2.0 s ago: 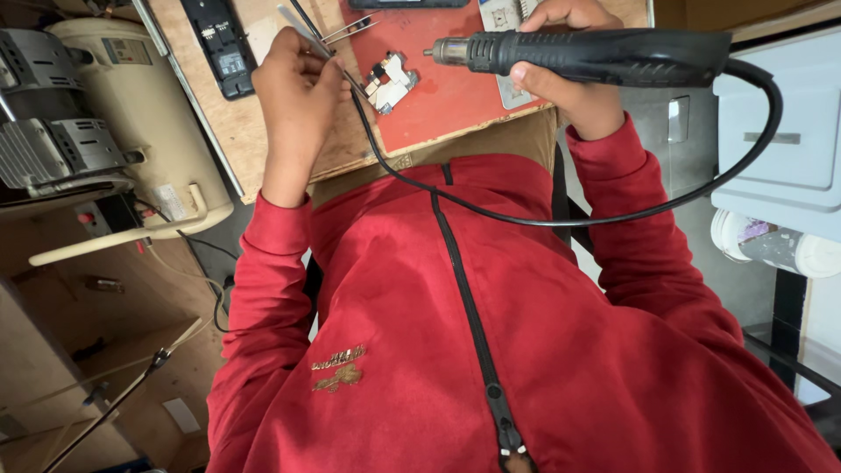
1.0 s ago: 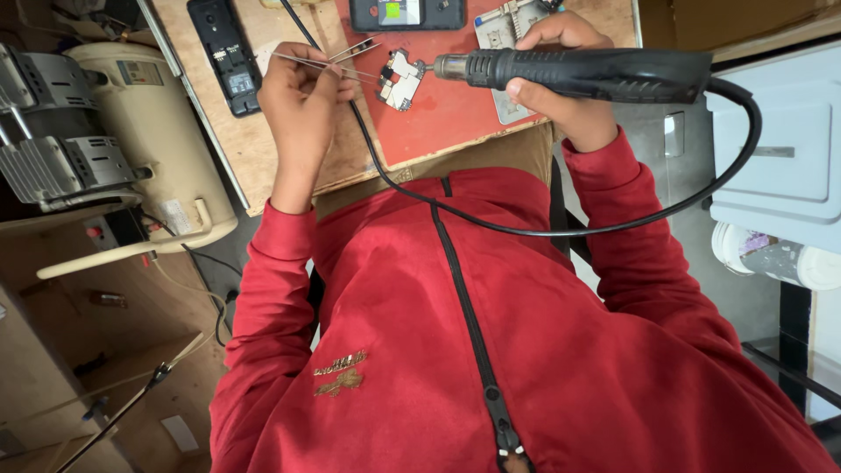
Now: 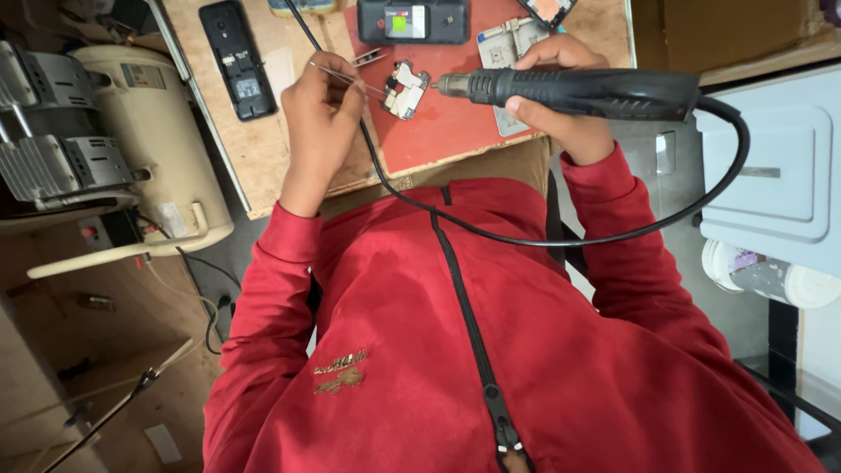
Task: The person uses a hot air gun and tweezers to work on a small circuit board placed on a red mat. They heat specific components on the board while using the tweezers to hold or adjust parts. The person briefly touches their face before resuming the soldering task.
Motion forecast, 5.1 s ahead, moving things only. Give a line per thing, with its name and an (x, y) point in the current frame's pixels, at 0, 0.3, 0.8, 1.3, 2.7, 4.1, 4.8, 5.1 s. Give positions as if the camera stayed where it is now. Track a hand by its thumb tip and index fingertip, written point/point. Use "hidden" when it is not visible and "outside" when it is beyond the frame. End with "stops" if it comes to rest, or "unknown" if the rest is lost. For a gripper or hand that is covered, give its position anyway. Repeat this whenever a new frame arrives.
black hot air gun: (572, 92) (573, 87) (563, 99) (558, 96) (559, 98) (552, 96) (555, 98) (558, 98)
flat metal tweezers: (347, 79) (356, 78) (375, 85) (379, 83) (375, 86) (388, 91) (380, 87) (375, 83)
left hand: (355, 81)/(349, 75) (369, 83)/(362, 75) (390, 88)/(379, 79) (391, 87)/(383, 80) (385, 88)/(381, 83) (396, 92)/(392, 87) (392, 88)/(386, 83) (379, 84)/(372, 72)
right hand: (513, 101)/(527, 69) (515, 98)/(530, 71) (496, 109)/(508, 82) (492, 108)/(505, 79) (494, 109)/(507, 82) (490, 107)/(504, 84) (490, 107)/(503, 79) (493, 106)/(508, 78)

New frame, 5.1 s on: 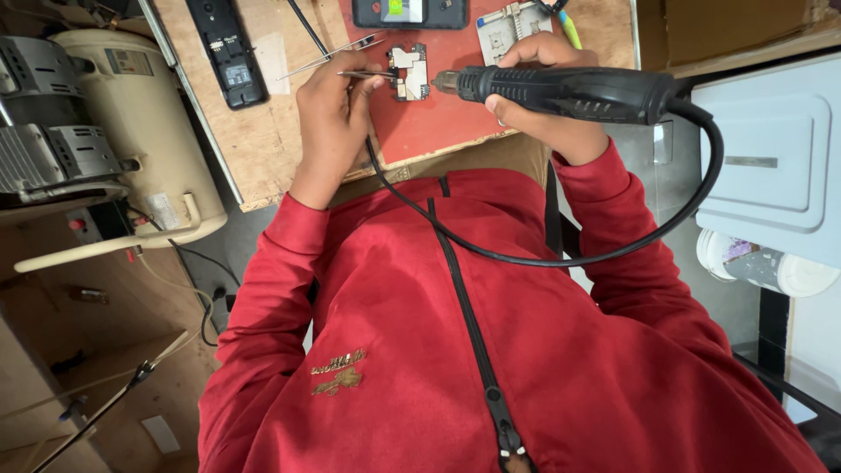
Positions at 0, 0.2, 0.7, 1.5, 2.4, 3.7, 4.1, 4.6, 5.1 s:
flat metal tweezers: (369, 74) (371, 76) (376, 81) (343, 63) (343, 67) (356, 71) (352, 67) (348, 64) (345, 61)
small circuit board: (409, 72) (410, 73) (410, 87) (408, 88) (408, 88) (408, 88) (408, 93) (406, 94) (407, 88)
left hand: (374, 75)/(367, 63) (378, 76)/(370, 64) (390, 84)/(382, 80) (359, 60)/(345, 61) (361, 70)/(348, 68) (371, 72)/(355, 69) (368, 69)/(354, 69) (361, 68)/(346, 69) (363, 63)/(351, 56)

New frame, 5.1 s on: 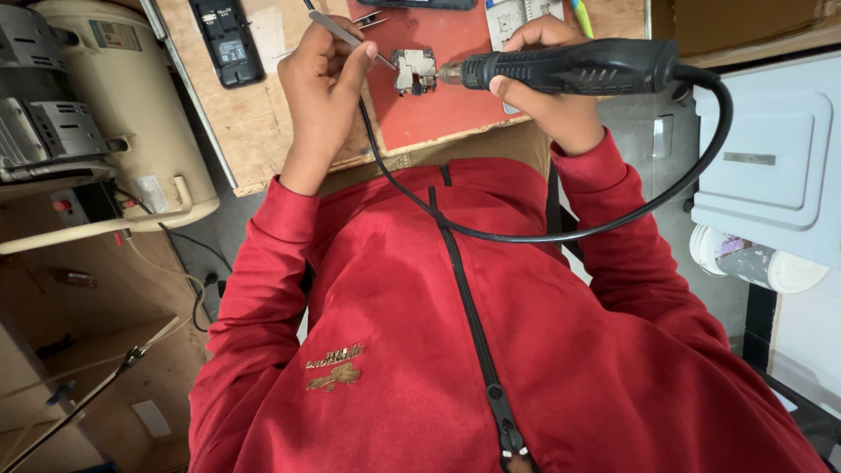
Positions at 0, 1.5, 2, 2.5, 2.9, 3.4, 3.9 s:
black hot air gun: (559, 70) (579, 82) (577, 83) (550, 81) (521, 75) (448, 57) outside
flat metal tweezers: (351, 39) (356, 43) (319, 22) (312, 2) outside stops
left hand: (368, 44)/(356, 35) (372, 50)/(362, 39) (339, 28)/(330, 17) outside (380, 24)/outside (455, 92)/(440, 16) (229, 14)/outside
right hand: (498, 80)/(514, 60) (509, 87)/(528, 60) (512, 79)/(534, 55) (499, 65)/(532, 30) (480, 52)/(511, 11) (444, 44)/outside outside

